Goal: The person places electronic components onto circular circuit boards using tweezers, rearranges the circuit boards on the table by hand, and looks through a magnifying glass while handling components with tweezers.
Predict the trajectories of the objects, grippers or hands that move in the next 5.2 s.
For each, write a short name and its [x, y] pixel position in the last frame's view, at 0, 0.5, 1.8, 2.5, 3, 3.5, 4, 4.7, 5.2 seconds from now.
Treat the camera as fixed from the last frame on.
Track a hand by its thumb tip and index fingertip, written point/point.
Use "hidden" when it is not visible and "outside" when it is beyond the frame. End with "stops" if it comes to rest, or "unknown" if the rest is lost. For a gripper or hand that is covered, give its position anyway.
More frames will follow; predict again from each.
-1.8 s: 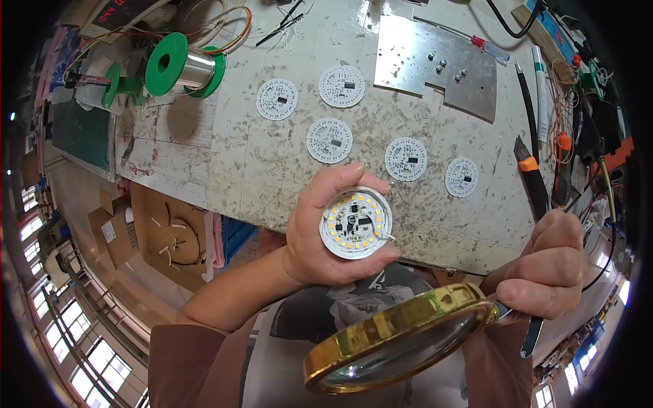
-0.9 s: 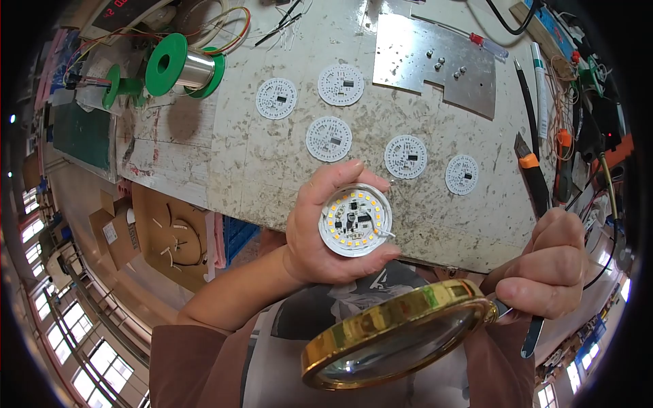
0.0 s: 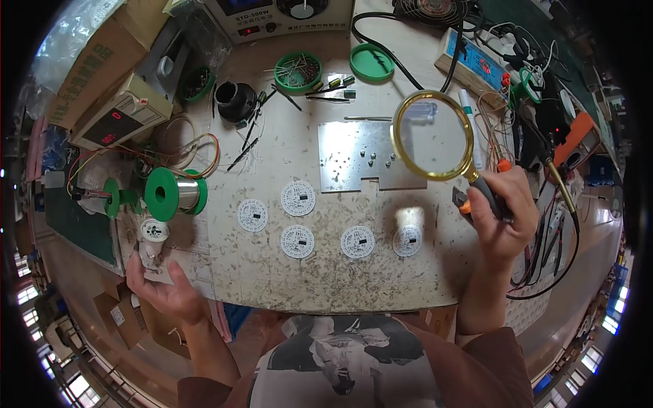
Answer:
gold-rimmed magnifying glass: [434, 136] [279, 234] [364, 232] [361, 231] [363, 237] [365, 239] [362, 234] [365, 239] [412, 305]
metal tweezers: [419, 324] [391, 306] [400, 161] [381, 160] [379, 159] [380, 159] [380, 158] [381, 159] [377, 190]
left hand: [176, 264]/[140, 252] [348, 279]/[371, 242] [390, 261]/[416, 246] [385, 250]/[415, 253] [396, 274]/[416, 257] [400, 278]/[416, 256] [395, 276]/[414, 252] [399, 278]/[414, 254] [391, 345]/[408, 313]
right hand: [470, 191]/[483, 176] [359, 269]/[359, 248] [389, 172]/[398, 154] [374, 171]/[373, 154] [373, 169]/[371, 153] [374, 169]/[373, 153] [375, 169]/[374, 152] [375, 167]/[375, 153] [375, 204]/[385, 189]

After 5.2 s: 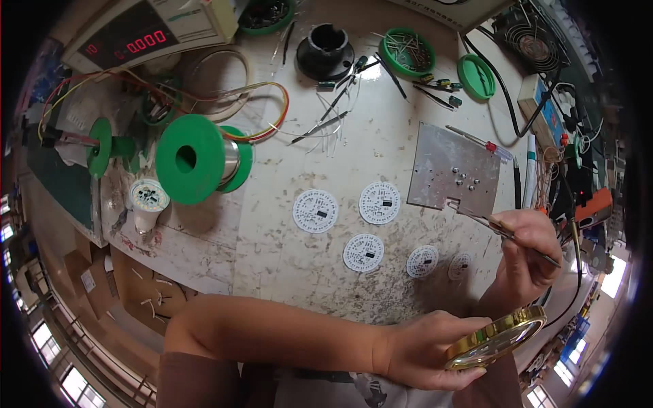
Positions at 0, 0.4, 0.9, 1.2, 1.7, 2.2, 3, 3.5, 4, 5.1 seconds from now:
gold-rimmed magnifying glass: [495, 340] [382, 394] [368, 371] [368, 368] [368, 366] [369, 366] [369, 365] [362, 345] [342, 314] [345, 323]
metal tweezers: [504, 234] [411, 279] [362, 259] [365, 255] [365, 250] [364, 250] [363, 250] [400, 242] [411, 240] [411, 243]
left hand: [472, 375]/[490, 346] [384, 400]/[403, 385] [370, 390]/[387, 369] [370, 389]/[388, 366] [369, 388]/[387, 365] [370, 387]/[388, 364] [373, 386]/[388, 364] [373, 388]/[400, 364] [381, 370]/[410, 340] [392, 317]/[412, 342]
right hand: [495, 245]/[515, 236] [394, 284]/[432, 286] [346, 258]/[362, 265] [350, 254]/[363, 262] [348, 251]/[365, 253] unknown

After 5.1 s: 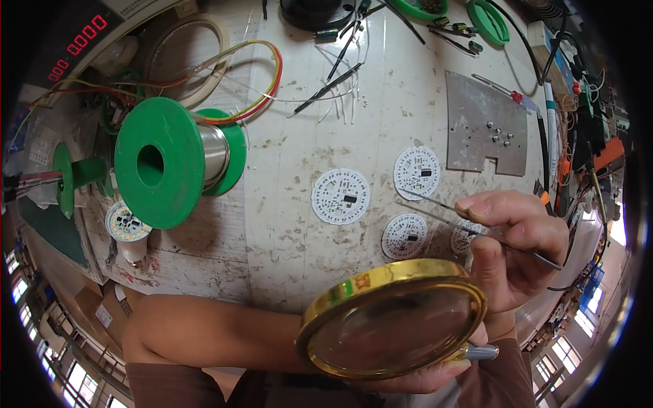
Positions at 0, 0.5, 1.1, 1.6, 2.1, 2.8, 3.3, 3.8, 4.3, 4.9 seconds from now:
gold-rimmed magnifying glass: [392, 320] [379, 327] [382, 307] [380, 306] [379, 307] [385, 309] [432, 258] [436, 255] stops
metal tweezers: [480, 224] [572, 157] [540, 152] [540, 151] [539, 151] [541, 154] [528, 213] [511, 207] [506, 205] [502, 202]
left hand: [443, 304]/[469, 329] [437, 361]/[455, 342] [450, 341]/[458, 332] [447, 342]/[453, 333] [437, 347]/[449, 334] [435, 353]/[453, 329] [450, 342]/[455, 337] [443, 346]/[456, 330] [447, 346]/[460, 327] [446, 345]/[460, 326]
right hand: [464, 248]/[512, 234] [563, 163]/[581, 161] [527, 155]/[545, 151] unknown

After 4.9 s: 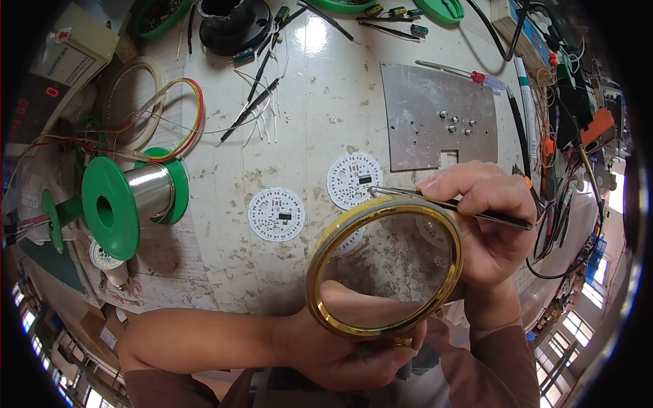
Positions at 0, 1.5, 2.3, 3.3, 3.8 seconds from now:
gold-rimmed magnifying glass: [385, 268] [388, 269] [368, 268] [377, 274] [381, 260]
metal tweezers: [451, 205] [447, 202] [542, 143] [497, 140] [499, 174]
right hand: [431, 212]/[457, 204] [424, 213]/[453, 201] [526, 150]/[550, 144] [481, 150]/[503, 139] [477, 184]/[510, 177]

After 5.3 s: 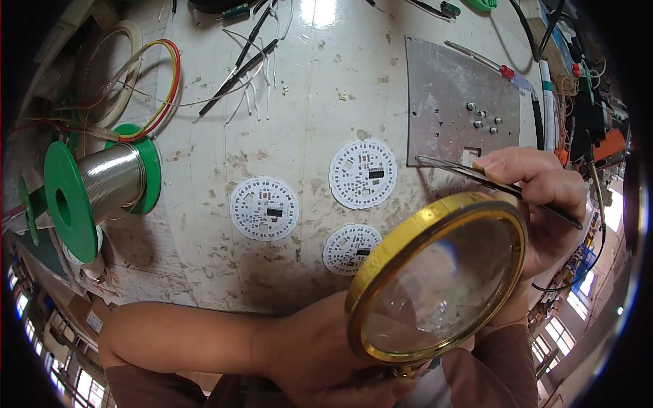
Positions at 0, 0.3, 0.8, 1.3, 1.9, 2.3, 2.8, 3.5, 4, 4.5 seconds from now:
gold-rimmed magnifying glass: [438, 279] [440, 281] [440, 281] [440, 282] [439, 283] [439, 283] [439, 284] [439, 284] [438, 282] [444, 348]
metal tweezers: [503, 186] [503, 180] [502, 178] [503, 181] [501, 178] [503, 179] [504, 180] [503, 182] [502, 183] [524, 255]
left hand: [404, 383]/[396, 379] [401, 387]/[405, 378] [413, 385]/[409, 364] [401, 383]/[400, 376] [405, 384]/[401, 373] [410, 385]/[423, 355] [410, 384]/[427, 352] [408, 383]/[428, 349] [402, 384]/[436, 345] [390, 402]/[396, 375]
right hand: [488, 207]/[526, 193] [502, 197]/[528, 184] [504, 190]/[529, 179] [506, 194]/[529, 182] [500, 195]/[526, 183] [504, 192]/[529, 185] [502, 193]/[530, 187] [502, 195]/[528, 187] [499, 196]/[527, 187] [519, 275]/[557, 260]

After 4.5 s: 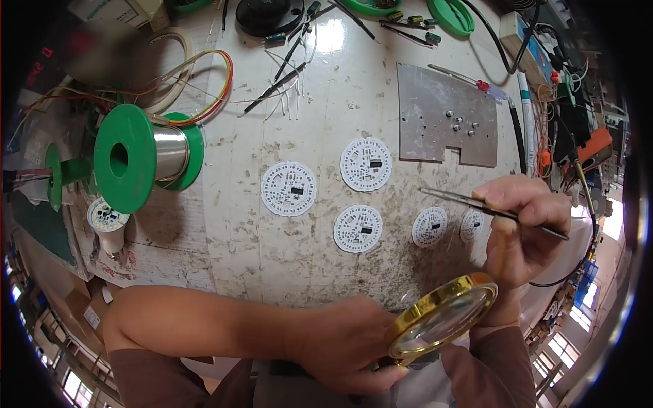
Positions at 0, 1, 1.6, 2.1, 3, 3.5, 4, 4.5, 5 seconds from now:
gold-rimmed magnifying glass: [442, 319] [441, 344] [442, 344] [442, 343] [421, 319] [404, 282] [401, 291] stops
metal tweezers: [494, 210] [432, 260] [430, 257] [431, 259] [513, 191] [492, 156] [494, 155] [487, 146] [485, 143]
left hand: [396, 376]/[399, 350] [388, 388]/[380, 367] [386, 385]/[383, 364] [387, 385]/[381, 365] [388, 380]/[398, 362] [403, 356]/[416, 343] [387, 363]/[394, 354] [398, 360]/[407, 351] [407, 353]/[404, 347]
right hand: [492, 225]/[525, 214] [410, 265]/[443, 264] [410, 262]/[440, 262] [410, 263]/[442, 262] [498, 199]/[528, 198] [479, 162]/[499, 155] [481, 163]/[502, 154] [487, 158]/[507, 150] [481, 155]/[500, 146]

